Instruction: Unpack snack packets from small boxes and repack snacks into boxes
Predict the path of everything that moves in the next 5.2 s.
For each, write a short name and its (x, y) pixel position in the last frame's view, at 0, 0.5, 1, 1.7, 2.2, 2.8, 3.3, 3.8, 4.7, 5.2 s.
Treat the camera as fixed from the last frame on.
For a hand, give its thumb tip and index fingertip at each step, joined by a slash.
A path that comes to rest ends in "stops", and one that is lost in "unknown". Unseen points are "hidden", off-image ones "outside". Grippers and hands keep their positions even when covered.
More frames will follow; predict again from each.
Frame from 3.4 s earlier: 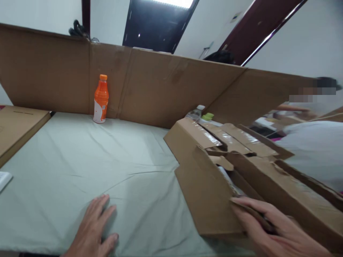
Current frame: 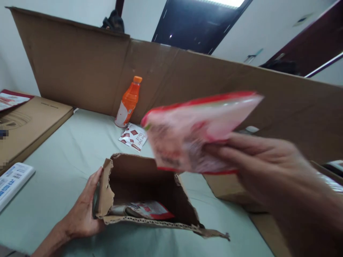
small cardboard box: (147, 194) (148, 200) (149, 209) (155, 205) (153, 196) (154, 197) (145, 190) (52, 101) (61, 89) (61, 89)
small cardboard box: (228, 186) (228, 186) (228, 186) (228, 186) (228, 186) (228, 186) (228, 186) (228, 186) (228, 186) (259, 167)
pink snack packet: hidden (153, 126) (141, 124) stops
white and red snack pouch: (146, 211) (146, 211) (138, 211) (129, 211) (233, 116) (131, 134) stops
left hand: (108, 214)/(102, 168) (111, 217)/(102, 169) (116, 219)/(107, 168) (114, 222)/(107, 169) (111, 218)/(106, 167) (116, 225)/(106, 168) (105, 212)/(95, 163) (50, 115)/(25, 95) (86, 143)/(81, 131) (103, 172)/(102, 160)

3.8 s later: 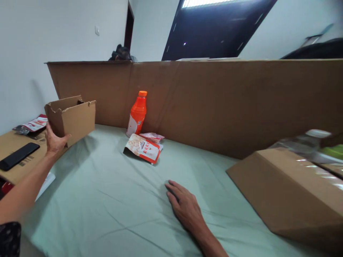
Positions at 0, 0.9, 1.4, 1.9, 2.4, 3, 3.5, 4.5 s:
small cardboard box: (72, 120) (77, 110) stops
small cardboard box: (289, 193) (289, 193) (307, 188) (278, 210) outside (191, 248) outside (163, 222)
white packets with brown squares: hidden hidden hidden hidden outside (170, 225) (167, 234) (189, 153)
left hand: (71, 131)/(55, 118) (100, 153)/(95, 142) (115, 182)/(115, 171) (119, 182)/(117, 170) (136, 239)/(145, 213) (121, 220)/(125, 177) outside/(129, 185) (115, 230)/(114, 176)
right hand: (170, 192)/(163, 186) (168, 188)/(162, 181) (341, 179)/outside (311, 216)/(287, 206) unknown

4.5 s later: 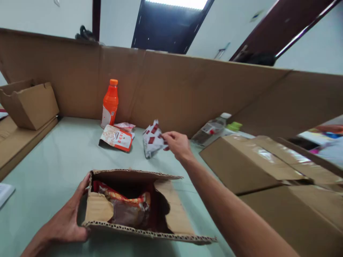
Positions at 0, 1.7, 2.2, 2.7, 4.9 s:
small cardboard box: (137, 207) (141, 203) outside outside (11, 129)
white packets with brown squares: (153, 140) (144, 145) stops
left hand: (93, 230)/(88, 174) (98, 239)/(92, 174) outside outside unknown

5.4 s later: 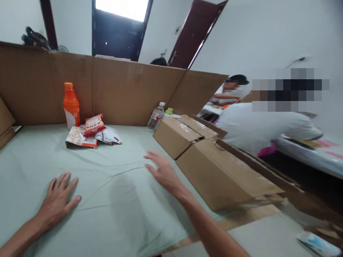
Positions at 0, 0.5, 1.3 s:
small cardboard box: (222, 175) (214, 176) (118, 209)
left hand: (75, 193)/(76, 177) (80, 205)/(81, 185) (90, 227)/(80, 169)
right hand: (148, 164)/(145, 160) (210, 162)/(216, 165) (143, 222)/(129, 224)

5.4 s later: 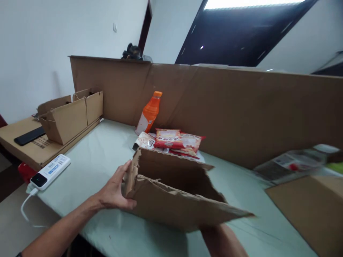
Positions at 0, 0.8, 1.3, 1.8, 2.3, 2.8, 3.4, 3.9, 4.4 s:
small cardboard box: (174, 193) (102, 115) (106, 112) stops
small cardboard box: (311, 211) (311, 211) (311, 211) outside (323, 221) (188, 241) (189, 241) (177, 226) (181, 230)
white packets with brown squares: hidden hidden hidden hidden hidden (222, 228) (179, 214) (229, 170) (201, 165)
red snack packet: hidden hidden hidden hidden hidden (192, 237) (192, 237) (192, 237) (181, 211)
left hand: (138, 208)/(132, 160) (102, 122)/(96, 118) unknown
right hand: (199, 204)/(187, 198) (157, 195)/(149, 197) (175, 193)/(166, 190) outside outside unknown

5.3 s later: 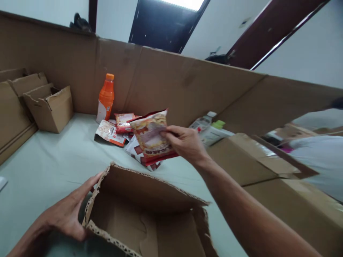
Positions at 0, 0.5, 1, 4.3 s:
small cardboard box: (147, 218) (144, 206) (120, 202) (47, 131)
small cardboard box: (297, 214) (297, 214) hidden (162, 245)
red snack packet: (153, 137) (129, 149) stops
left hand: (93, 241)/(107, 172) (96, 238)/(105, 172) (77, 231)/(77, 167) outside/(105, 185)
right hand: (161, 133)/(157, 137) (153, 148)/(150, 147) (140, 196)/(137, 179) outside/(185, 246)

